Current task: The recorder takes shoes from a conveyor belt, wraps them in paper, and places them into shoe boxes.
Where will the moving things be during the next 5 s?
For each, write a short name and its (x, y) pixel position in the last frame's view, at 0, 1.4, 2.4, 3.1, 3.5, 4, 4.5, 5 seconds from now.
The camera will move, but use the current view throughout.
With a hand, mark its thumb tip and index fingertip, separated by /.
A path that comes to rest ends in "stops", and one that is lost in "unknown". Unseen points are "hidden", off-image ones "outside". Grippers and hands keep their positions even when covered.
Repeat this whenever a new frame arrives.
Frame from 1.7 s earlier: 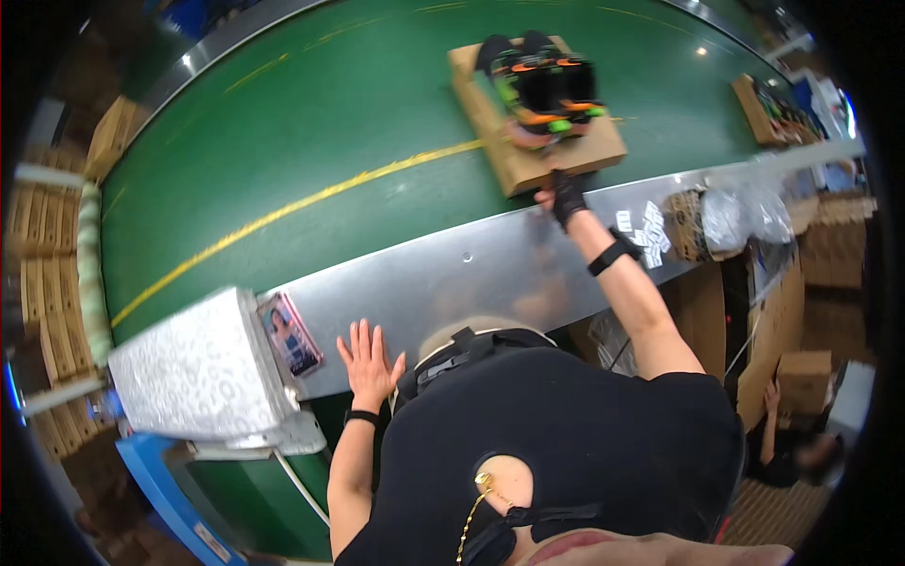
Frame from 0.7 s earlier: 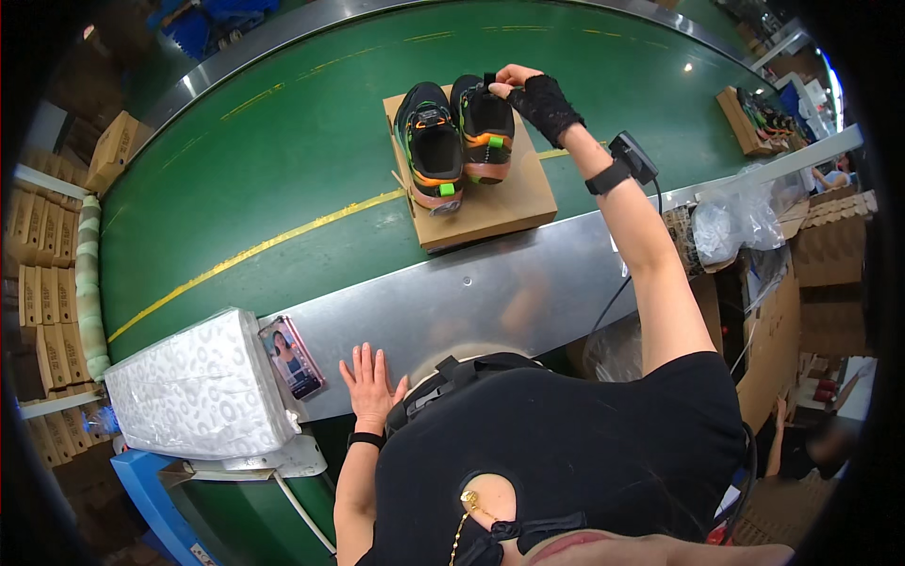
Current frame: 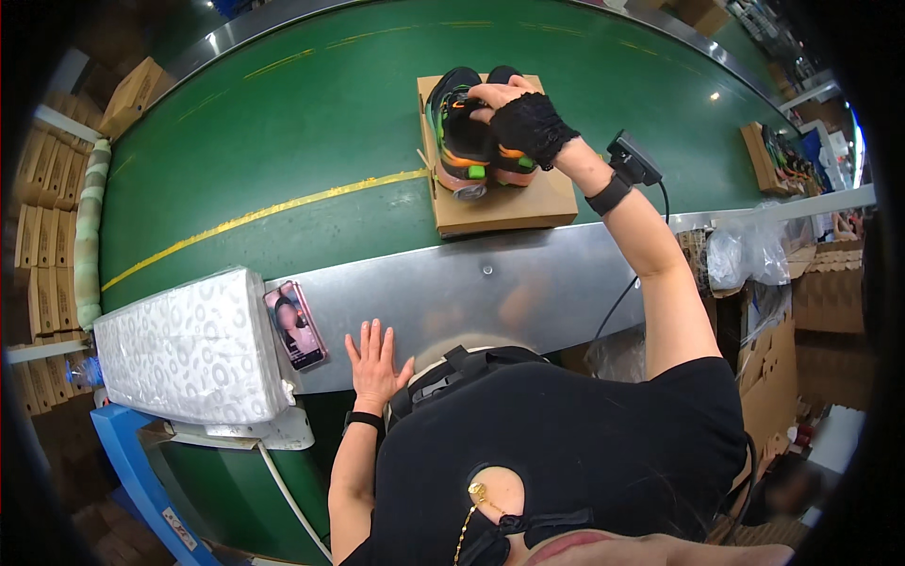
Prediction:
brown 361 kids shoe box: (498, 167) (498, 167) (498, 167) (462, 134) (484, 134) (474, 152) (457, 168) (457, 168)
black and green sneaker with hang tag: (458, 130) (440, 134) (510, 315) stops
black and green sneaker: (512, 130) (490, 115) (490, 269) (507, 265) stops
small white desiccant packet: hidden hidden hidden hidden hidden hidden (636, 258) (601, 163)
right hand: (478, 113)/(476, 93) (465, 131)/(464, 102) (535, 271)/(512, 259) (508, 203)/(494, 164) (566, 159)/(578, 134) (637, 227)/(648, 224) (633, 255)/(639, 249) (598, 177)/(604, 165)

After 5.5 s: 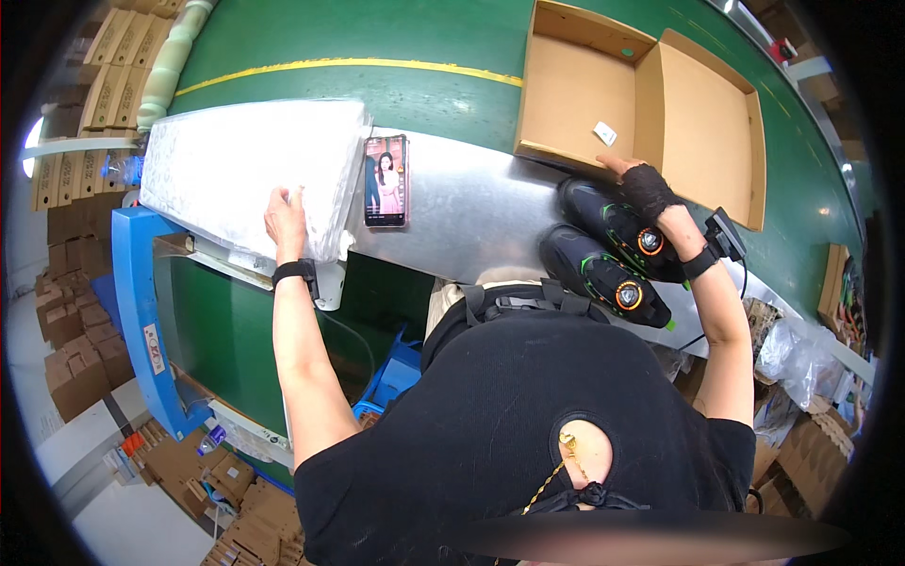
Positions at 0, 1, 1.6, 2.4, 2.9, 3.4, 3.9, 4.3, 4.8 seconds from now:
black and green sneaker with hang tag: (605, 277) (605, 277) (605, 277) (601, 267) (636, 90) hidden hidden hidden hidden
black and green sneaker: (622, 229) (622, 229) (622, 229) (622, 229) (622, 229) (622, 229) (622, 229) (613, 203) (569, 64)
patterned white wrapping paper sheet: (247, 173) (544, 22) (667, 142) (671, 105) (638, 84) (670, 68) (655, 69) (677, 61) (677, 61)
left hand: (304, 189)/(283, 191) (708, 50)/(692, 1) (482, 89)/(457, 79) (534, 90)/(531, 93) (465, 56)/(461, 59) (595, 94)/(589, 71) (583, 91)/(561, 51) (604, 234)/(618, 169) (577, 65)/(572, 65)
right hand: (618, 179)/(601, 157) (680, 79)/(675, 73) (799, 247)/(794, 243) (637, 312)/(646, 307) (647, 123)/(649, 125) (617, 165)/(620, 158) (641, 289)/(661, 260) (643, 228)/(661, 184) (690, 181)/(701, 161)

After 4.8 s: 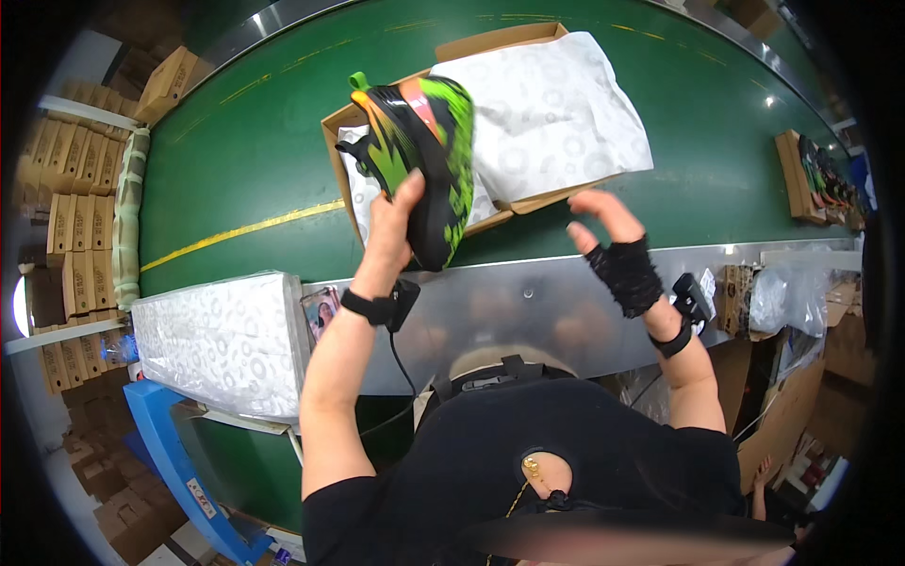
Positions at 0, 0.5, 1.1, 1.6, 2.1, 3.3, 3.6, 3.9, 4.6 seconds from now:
brown 361 kids shoe box: (474, 139) (458, 141) (431, 167) (431, 164) (358, 235) (277, 546) (277, 546) (277, 546) hidden
black and green sneaker: (421, 167) (435, 149) hidden hidden hidden hidden hidden hidden hidden
left hand: (419, 176)/(425, 167) (432, 128)/(444, 146) (386, 198)/(395, 205) (382, 194)/(402, 192) (264, 258)/(312, 229) (342, 392)/(333, 377) (463, 330)/(434, 300) (462, 332)/(435, 301) unknown
right hand: (578, 230)/(582, 203) (530, 197)/(526, 201) (526, 205)/(497, 185) (535, 193)/(497, 166) (587, 202)/(597, 176) (600, 225)/(602, 224) stops

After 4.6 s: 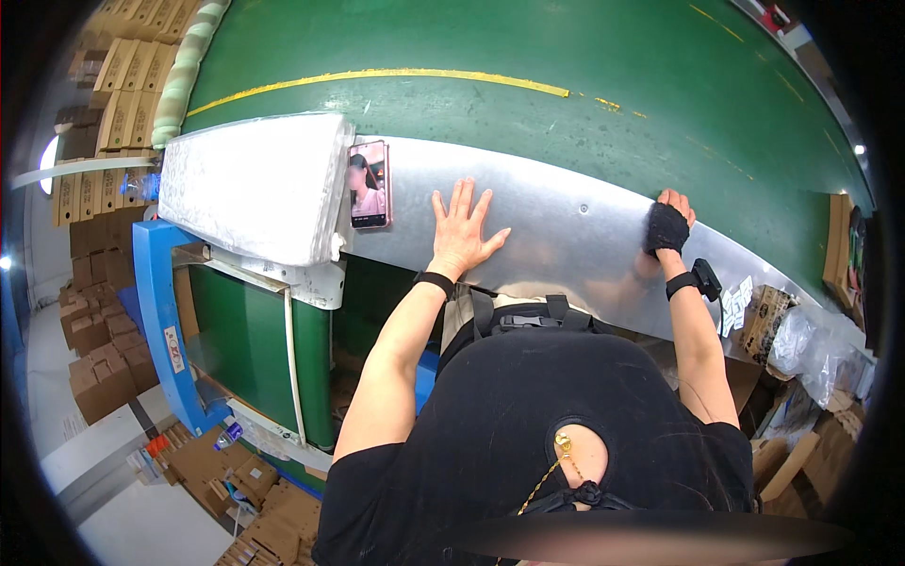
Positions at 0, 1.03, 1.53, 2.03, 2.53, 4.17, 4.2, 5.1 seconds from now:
right hand: (666, 194)/(665, 195) (679, 202)/(684, 212) (650, 184)/(650, 187) (646, 183)/(645, 185) stops

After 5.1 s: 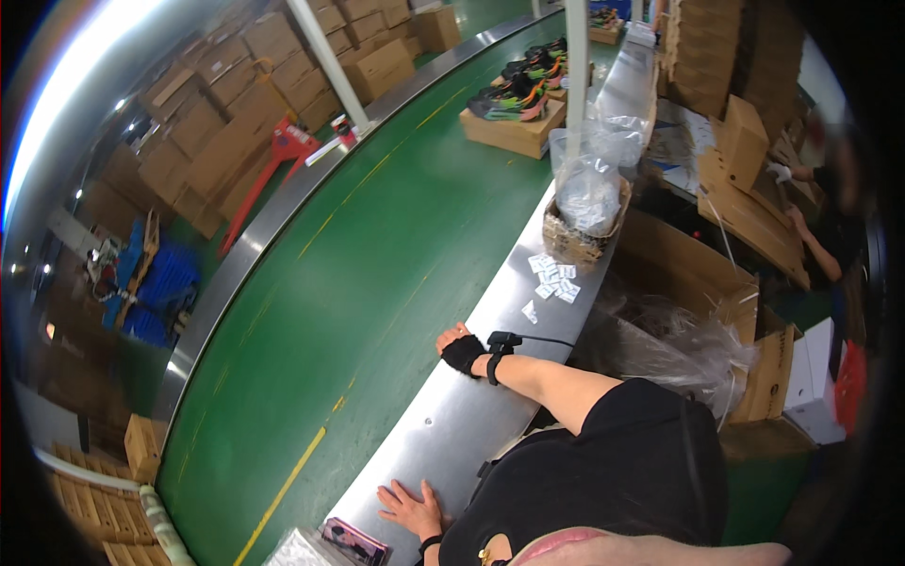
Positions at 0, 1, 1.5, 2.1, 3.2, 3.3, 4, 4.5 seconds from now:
left hand: (426, 487)/(394, 486) (518, 413)/(497, 374) (552, 413)/(543, 378) (493, 403)/(476, 374) (429, 429)/(440, 413) (436, 427)/(431, 411) (427, 487)/(398, 485) (440, 489)/(413, 486)
right hand: (443, 347)/(447, 349) (414, 462)/(416, 464) (418, 463)/(416, 464) (425, 472)/(419, 473) (425, 484)/(422, 489) (422, 485)/(419, 489) (481, 351)/(481, 334) (491, 331)/(489, 316)

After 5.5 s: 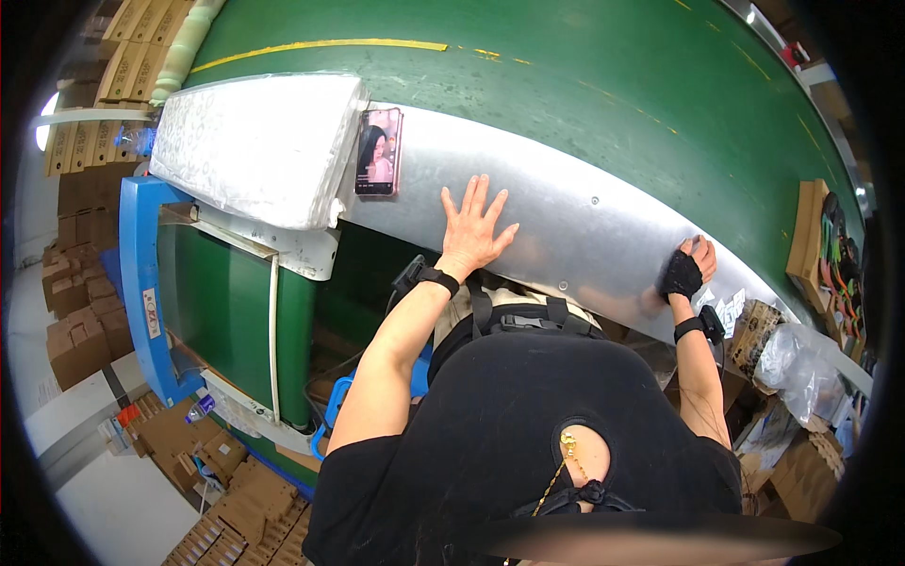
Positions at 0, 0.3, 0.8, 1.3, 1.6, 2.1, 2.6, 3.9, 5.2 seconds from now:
brown cardboard shoe box: (810, 243) (810, 243) (810, 243) (810, 243) (810, 243) (810, 243) (810, 243) (790, 243) (664, 126)
black and green sneaker with hang tag: (831, 252) (831, 252) (831, 252) (831, 252) (831, 252) (831, 252) (831, 252) (812, 245) (648, 69)
black and green sneaker: hidden hidden hidden hidden hidden hidden hidden (837, 262) (714, 105)
right hand: (688, 242)/(701, 237) (688, 241)/(701, 236) (687, 241)/(701, 236) (688, 242)/(701, 237) (688, 242)/(702, 237) (688, 242)/(699, 237) (689, 240)/(701, 236) (785, 276)/(783, 271) (716, 91)/(716, 83)

